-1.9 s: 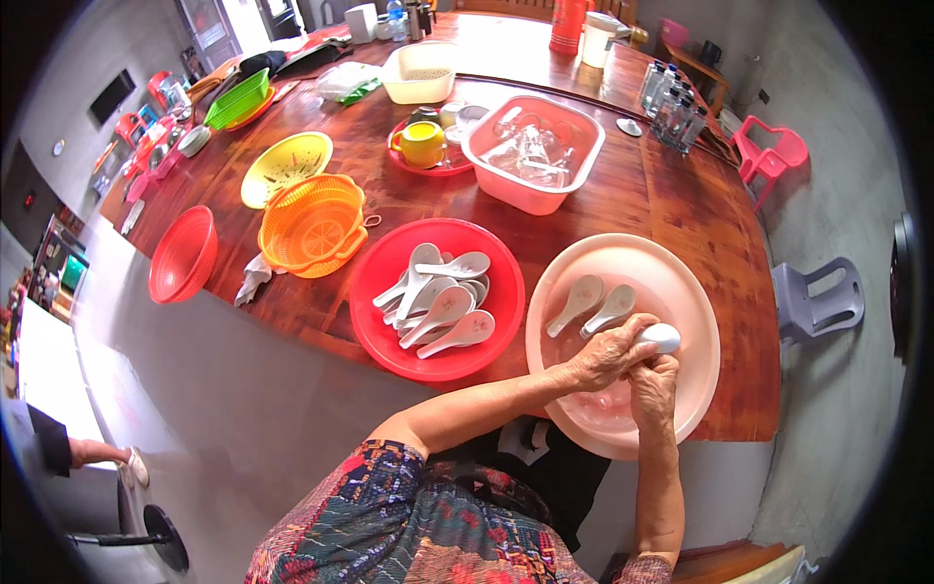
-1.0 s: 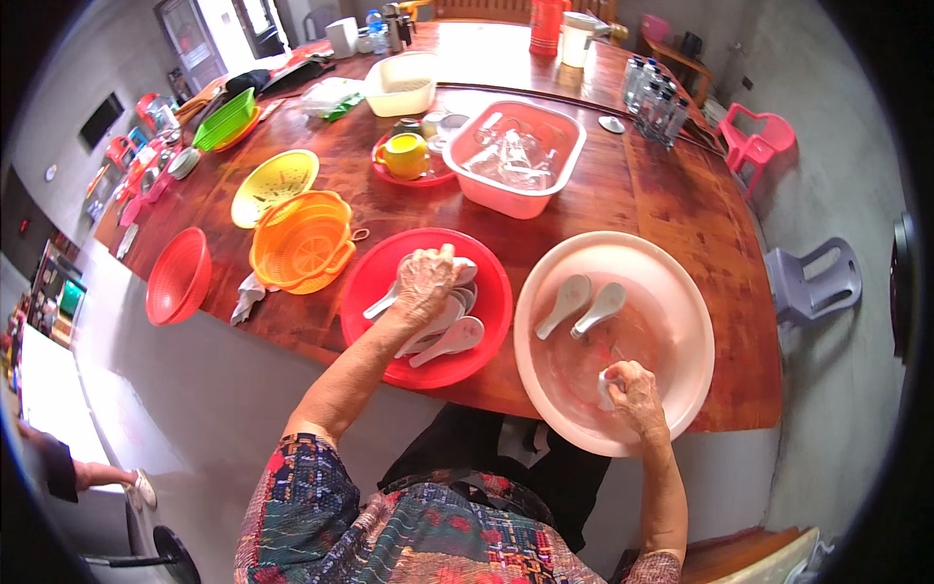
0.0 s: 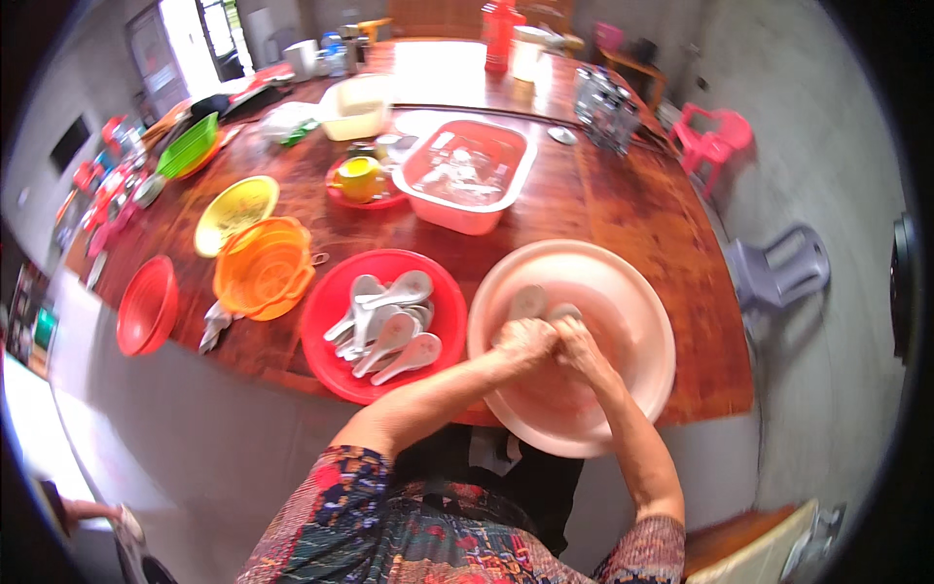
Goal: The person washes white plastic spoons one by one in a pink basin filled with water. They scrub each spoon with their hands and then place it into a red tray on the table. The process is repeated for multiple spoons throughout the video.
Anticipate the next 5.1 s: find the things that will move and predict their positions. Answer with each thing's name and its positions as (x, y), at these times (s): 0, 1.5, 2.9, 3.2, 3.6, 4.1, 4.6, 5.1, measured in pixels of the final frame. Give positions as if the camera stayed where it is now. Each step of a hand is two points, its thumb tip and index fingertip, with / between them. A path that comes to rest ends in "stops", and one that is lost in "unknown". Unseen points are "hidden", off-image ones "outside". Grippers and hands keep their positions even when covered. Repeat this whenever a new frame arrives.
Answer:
small white washcloth: hidden hidden (594, 320) (606, 299) (609, 328) (599, 360) (589, 390) (575, 374)
left hand: (548, 343)/(540, 342) (568, 363)/(560, 370) (568, 328)/(561, 302) (574, 334)/(573, 290) (580, 338)/(575, 289) (570, 333)/(572, 281) (575, 303)/(579, 311) (556, 293)/(579, 304)
right hand: (554, 351)/(553, 332) (565, 359)/(568, 358) (593, 327)/(591, 307) (609, 307)/(606, 291) (609, 323)/(612, 315) (583, 327)/(585, 305) (588, 386)/(589, 381) (581, 298)/(589, 287)

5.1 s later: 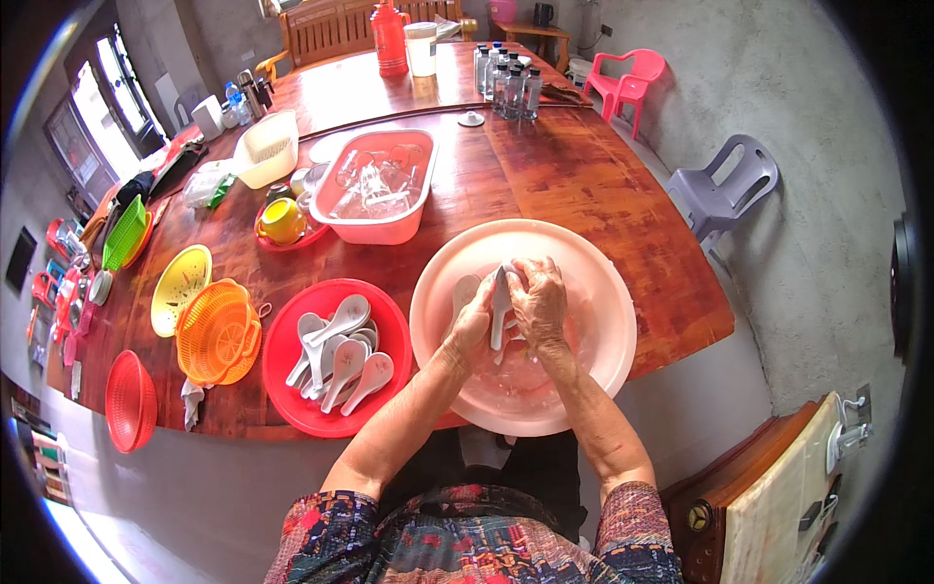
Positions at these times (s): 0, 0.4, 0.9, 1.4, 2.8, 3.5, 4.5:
white plastic soup spoon: (501, 299) (510, 283) (536, 276) (527, 288) (436, 291) hidden (368, 380)
small white washcloth: (536, 350) (514, 339) (557, 253) hidden (532, 359) hidden hidden
left hand: (489, 278)/(516, 281) (509, 280)/(511, 271) (546, 295)/(556, 300) (529, 275)/(560, 288) (455, 301)/(442, 267) (410, 365)/(382, 319) (503, 306)/(511, 302)
right hand: (515, 275)/(520, 262) (519, 351)/(518, 343) (541, 258)/(541, 255) (538, 294)/(537, 288) (533, 349)/(537, 345) (536, 334)/(534, 320) (550, 326)/(553, 319)

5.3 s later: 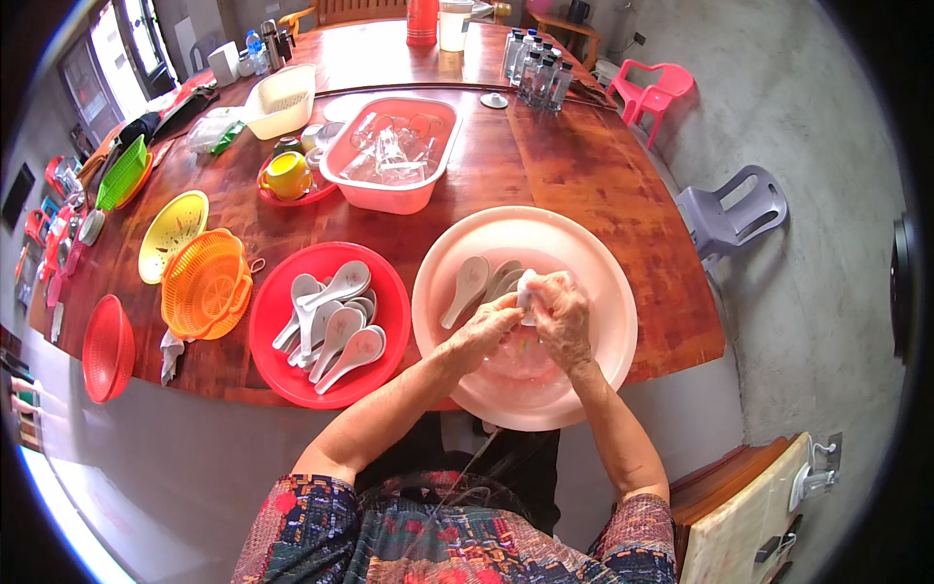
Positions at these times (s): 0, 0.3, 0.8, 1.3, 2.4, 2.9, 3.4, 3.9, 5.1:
white plastic soup spoon: (524, 289) (524, 289) (502, 286) (497, 286) (491, 300) (518, 292) (510, 290) (503, 299) (500, 285)
small white washcloth: (531, 302) (538, 307) (528, 291) (499, 310) hidden (531, 281) (530, 316) (513, 286) hidden
left hand: (526, 309)/(537, 298) (521, 304)/(529, 296) (492, 277)/(514, 292) (484, 272)/(518, 282) (497, 279)/(514, 284) (509, 288)/(527, 288) (509, 282)/(517, 270) (501, 277)/(522, 283) (500, 288)/(493, 280)
right hand: (537, 295)/(532, 282) (548, 304)/(548, 292) (533, 281)/(536, 271) (499, 316)/(494, 307) (503, 324)/(503, 317) (532, 287)/(541, 286) (541, 346)/(539, 340) (513, 290)/(516, 288) (519, 364)/(518, 346)

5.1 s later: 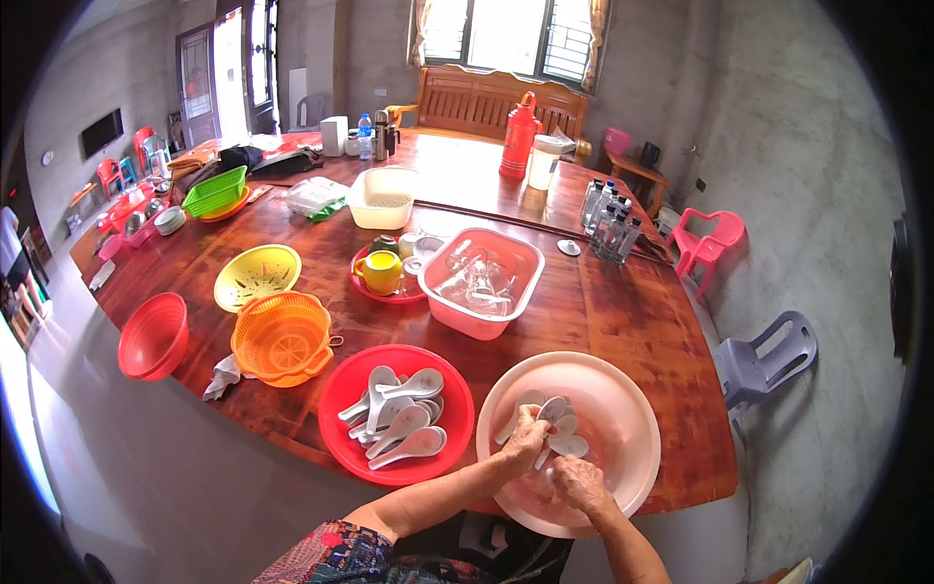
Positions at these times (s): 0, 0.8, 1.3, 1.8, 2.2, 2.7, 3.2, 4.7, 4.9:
white plastic soup spoon: (550, 416) (561, 415) (553, 426) (562, 411) (574, 439) (434, 402) (443, 412) (436, 415) (436, 415)
white plastic soup spoon: hidden hidden hidden hidden hidden (567, 446) (567, 446) (593, 431) (580, 423)
small white washcloth: hidden (572, 406) (569, 412) (567, 423) hidden hidden hidden (603, 417) (574, 438)
left hand: (551, 419)/(545, 412) (568, 429)/(566, 432) (561, 413)/(568, 414) (558, 406)/(571, 406) (571, 451)/(574, 434) (429, 419)/(439, 404) (438, 432)/(447, 411) (580, 444)/(590, 441) (573, 438)/(586, 432)
right hand: (551, 485)/(553, 470) (571, 404)/(573, 398) (573, 421)/(580, 411) (564, 427)/(569, 428) (556, 495)/(555, 488) (547, 503)/(550, 496) (551, 499)/(553, 495) (597, 425)/(601, 416) (573, 446)/(577, 437)

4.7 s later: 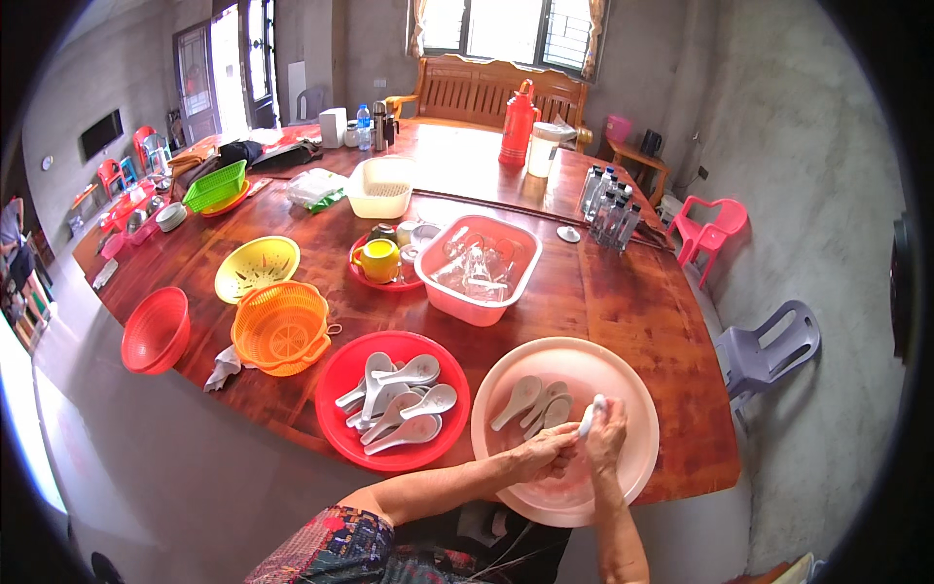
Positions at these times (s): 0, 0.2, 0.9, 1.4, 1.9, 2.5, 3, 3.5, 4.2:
white plastic soup spoon: (590, 418) (577, 409) (578, 424) (556, 414) (581, 424) (548, 418) (552, 411) (551, 410) (544, 416)
small white washcloth: (600, 404) (570, 425) (570, 409) (570, 398) (598, 400) (565, 403) (531, 442) (571, 394) (549, 396)
left hand: (577, 431)/(587, 428) (570, 425)/(582, 419) (571, 436)/(582, 431) (551, 401)/(554, 424) (578, 443)/(578, 411) (541, 403)/(556, 422) (540, 399)/(564, 411) (541, 404)/(551, 416) (541, 402)/(558, 407)
right hand: (594, 412)/(598, 403) (569, 433)/(573, 424) (594, 430)/(597, 430) (563, 415)/(565, 408) (603, 397)/(601, 398) (573, 407)/(577, 403) (537, 440)/(536, 437) (575, 400)/(580, 396) (554, 406)/(557, 395)

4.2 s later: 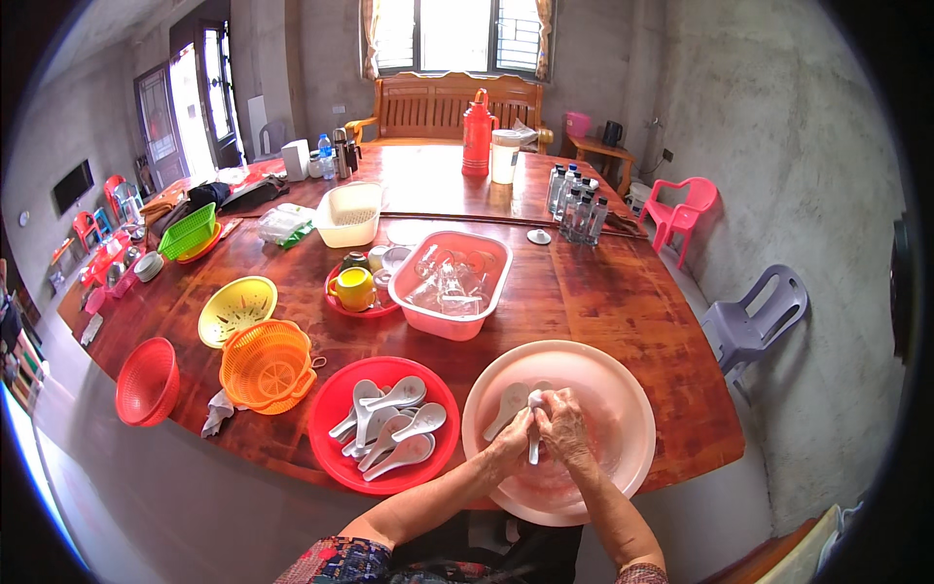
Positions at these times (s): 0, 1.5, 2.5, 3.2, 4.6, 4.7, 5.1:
white plastic soup spoon: (536, 420) (570, 411) (405, 388) (396, 395) stops
white plastic soup spoon: hidden hidden (558, 429) hidden (559, 418) (556, 410) (553, 400)
small white washcloth: (537, 400) hidden (578, 411) hidden hidden (581, 447) (577, 422)
left hand: (531, 407)/(548, 409) (575, 423)/(573, 393) (399, 392)/(399, 378) (537, 455)/(541, 430) (558, 418)/(549, 393) (558, 410)/(555, 402) (546, 400)/(564, 414)
right hand: (543, 409)/(545, 398) (553, 439)/(558, 415) (583, 427)/(586, 412) (556, 456)/(547, 439) (591, 418)/(592, 417) (581, 435)/(582, 433) (555, 403)/(554, 404)

